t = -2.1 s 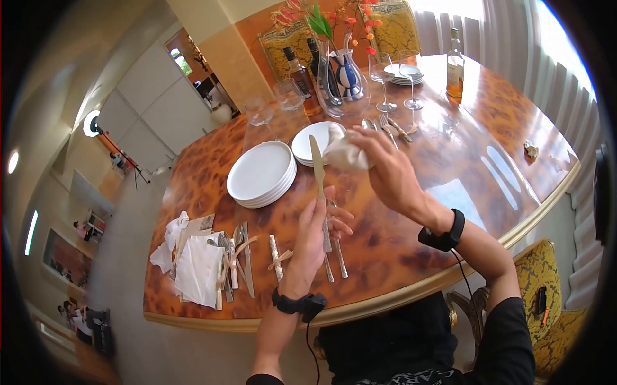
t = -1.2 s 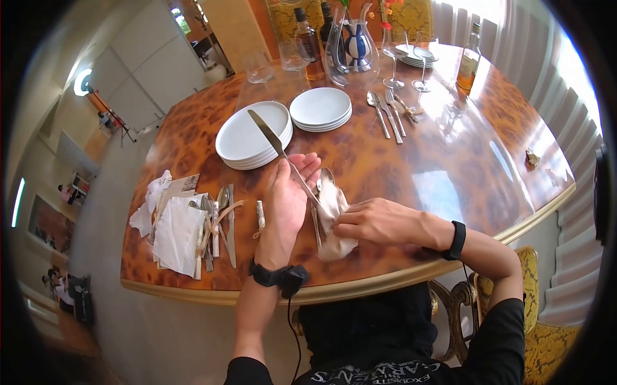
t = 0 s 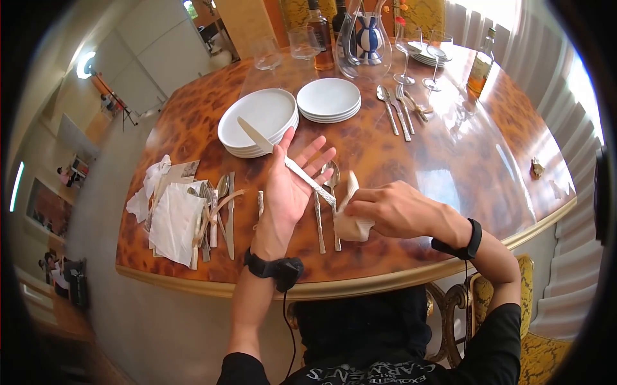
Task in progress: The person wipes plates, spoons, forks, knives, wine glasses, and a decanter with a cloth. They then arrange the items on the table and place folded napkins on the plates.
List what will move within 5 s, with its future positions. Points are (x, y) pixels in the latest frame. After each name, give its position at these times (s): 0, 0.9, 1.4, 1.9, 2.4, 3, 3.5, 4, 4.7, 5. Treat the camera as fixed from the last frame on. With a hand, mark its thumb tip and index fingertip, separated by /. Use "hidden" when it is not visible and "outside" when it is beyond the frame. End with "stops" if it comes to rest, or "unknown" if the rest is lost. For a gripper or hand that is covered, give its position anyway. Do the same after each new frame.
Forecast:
silver table knife: (287, 162) (331, 192) (285, 169) (307, 172) (302, 165) (292, 168) (323, 172) (293, 166) (303, 165) (394, 82)
beige wiping cloth: (352, 214) (345, 154) (384, 152) (409, 168) (332, 183) (333, 200) (376, 202) (510, 129) (505, 148) (505, 148)
left hand: (275, 144)/(297, 129) (308, 149)/(363, 164) (270, 149)/(289, 153) (301, 156)/(319, 154) (296, 156)/(320, 139) (284, 159)/(312, 141) (328, 163)/(347, 164) (297, 157)/(311, 153) (306, 161)/(315, 159) (315, 158)/(323, 154)
right hand: (382, 219)/(356, 213) (367, 156)/(338, 135) (390, 111)/(380, 114) (410, 157)/(401, 142) (347, 218)/(321, 189) (329, 211)/(328, 194) (369, 205)/(362, 187) (519, 117)/(520, 116) (350, 196)/(349, 205) (439, 134)/(429, 149)

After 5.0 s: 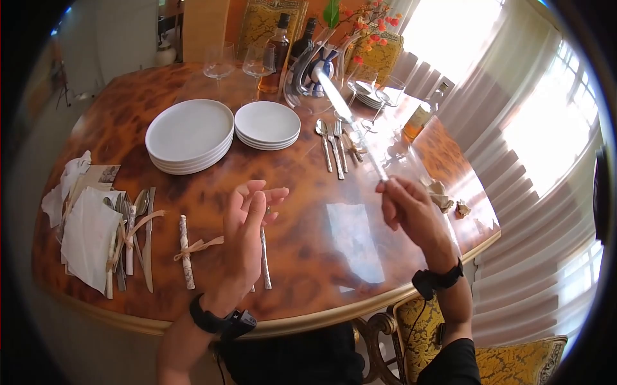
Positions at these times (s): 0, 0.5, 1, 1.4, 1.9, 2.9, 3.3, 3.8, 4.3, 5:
silver table knife: (353, 122) (436, 167) (413, 161) (407, 162) stops
left hand: (258, 191)/(265, 186) (264, 194)/(270, 204) (258, 189)/(267, 199) (259, 192)/(267, 201) (262, 195)/(270, 207) (259, 192)/(268, 200) (267, 192)/(267, 200) (257, 187)/(263, 202) (116, 206)/(131, 235) (150, 235)/(143, 241)
right hand: (391, 180)/(376, 194) (447, 190)/(438, 195) (423, 178)/(418, 184) (420, 180)/(417, 187) (419, 178)/(419, 187) (425, 175)/(423, 185) (418, 178)/(420, 187) (422, 175)/(423, 184) (424, 176)/(426, 188) (443, 178)/(438, 179)

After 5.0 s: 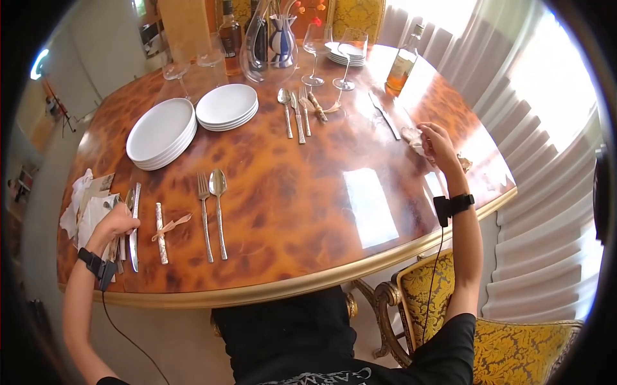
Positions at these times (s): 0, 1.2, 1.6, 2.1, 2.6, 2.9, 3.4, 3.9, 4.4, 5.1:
silver table knife: (134, 227) (225, 152) (255, 149) (266, 172) (244, 135) (226, 150) (218, 130) (176, 133) (166, 151) (177, 155)
beige wiping cloth: (416, 141) (223, 176) (256, 167) (276, 183) (230, 179) (297, 78) (216, 149) (239, 197) (186, 146) (221, 202)
left hand: (136, 225)/(130, 230) (206, 147)/(220, 139) (203, 154)/(203, 136) (244, 194)/(240, 181) (226, 160)/(236, 162) (225, 164)/(239, 167) (216, 135)/(231, 123) (167, 123)/(184, 121) (162, 136)/(183, 119) (172, 139)/(211, 125)
right hand: (423, 127)/(418, 129) (241, 168)/(222, 131) (280, 157)/(281, 147) (293, 166)/(284, 153) (240, 171)/(219, 151) (292, 95)/(291, 66) (243, 157)/(228, 108) (254, 212)/(235, 194) (196, 161)/(188, 130) (200, 183)/(202, 196)

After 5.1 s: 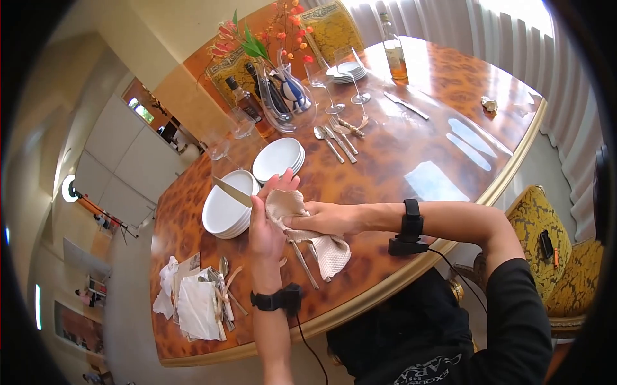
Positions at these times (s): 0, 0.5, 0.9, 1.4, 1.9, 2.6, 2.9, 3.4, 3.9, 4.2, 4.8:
silver table knife: (258, 206) (258, 212) (260, 213) (281, 212) (288, 209) (386, 153) (390, 150) (396, 155) (380, 195) (379, 202) (373, 207)
beige wiping cloth: (308, 231) (385, 185) (452, 96) (467, 134) stops
left hand: (250, 196)/(276, 174) (232, 201)/(252, 180) (237, 200)/(254, 181) (261, 199)/(280, 180) (275, 197)/(302, 183) (179, 322)/(225, 341) outside outside (253, 379)/(279, 376) (252, 383)/(273, 375) (301, 270)/(300, 273)
right hand: (286, 220)/(291, 232) (365, 175)/(368, 185) (446, 100)/(454, 99) (335, 218)/(329, 216) (332, 223)/(341, 237) (417, 171)/(415, 183) (423, 171)/(420, 181) (425, 172)/(421, 183) (419, 206)/(420, 219) (412, 223)/(409, 212) (407, 232)/(396, 207)

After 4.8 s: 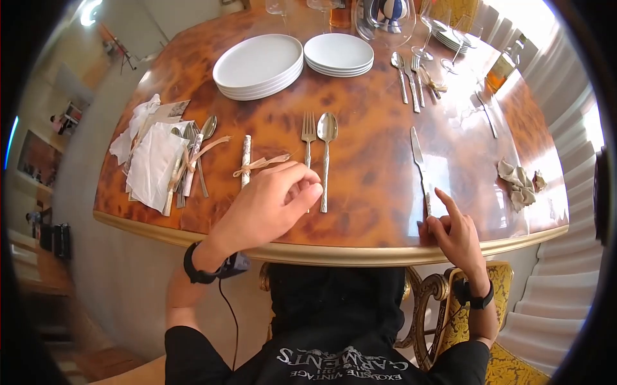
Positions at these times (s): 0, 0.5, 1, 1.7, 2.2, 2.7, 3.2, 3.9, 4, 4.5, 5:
beige wiping cloth: (517, 185) (513, 170) (482, 121) (447, 86) (387, 104) (400, 123) (390, 161) (365, 146) (387, 157) (451, 164) (479, 182)
silver dinner fork: (308, 154) (301, 156) (357, 107) (405, 101) (394, 90) (400, 113) (383, 144) (351, 118) (347, 112) (359, 117) (361, 126)
left hand: (320, 190)/(309, 189) (291, 180)/(279, 185) (342, 134)/(339, 149) (379, 120)/(377, 140) (369, 128)/(377, 142) (346, 118)/(359, 112) (361, 119)/(379, 123) (318, 97)/(340, 100) (301, 88)/(327, 89) (299, 86)/(333, 87) (312, 91)/(341, 100)
right hand: (432, 221)/(439, 190) (514, 178)/(524, 163) (501, 136)/(495, 119) (458, 87)/(450, 74) (388, 106)/(371, 118) (398, 120)/(400, 144) (386, 156)/(386, 178) (384, 158)/(360, 131) (404, 164)/(381, 142) (457, 145)/(445, 147) (492, 168)/(492, 161)

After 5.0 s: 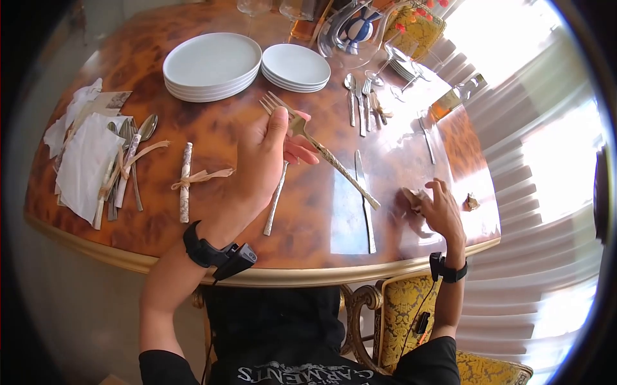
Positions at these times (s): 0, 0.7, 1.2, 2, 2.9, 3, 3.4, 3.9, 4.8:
silver table knife: (365, 202) (365, 202) (365, 202) (368, 203) (363, 202) (363, 203) (307, 199) (264, 194) (264, 194)
beige wiping cloth: (416, 204) (428, 216) stops
silver dinner fork: (320, 149) (341, 176) (329, 184) (321, 193) stops
left hand: (281, 107)/(306, 120) (320, 166)/(293, 166) (290, 197)/(287, 186) (302, 149)/(294, 154) (245, 115)/(251, 122) (241, 113)/(248, 122) (239, 113)/(244, 122) (230, 110)/(237, 118) (128, 163)/(119, 160)
right hand: (433, 194)/(433, 187) (349, 199)/(352, 177) (332, 218)/(336, 211) (371, 210)/(381, 211) (367, 204)/(371, 208) (366, 204)/(369, 213) (312, 197)/(321, 210) (324, 173)/(329, 184) (356, 185)/(357, 200)

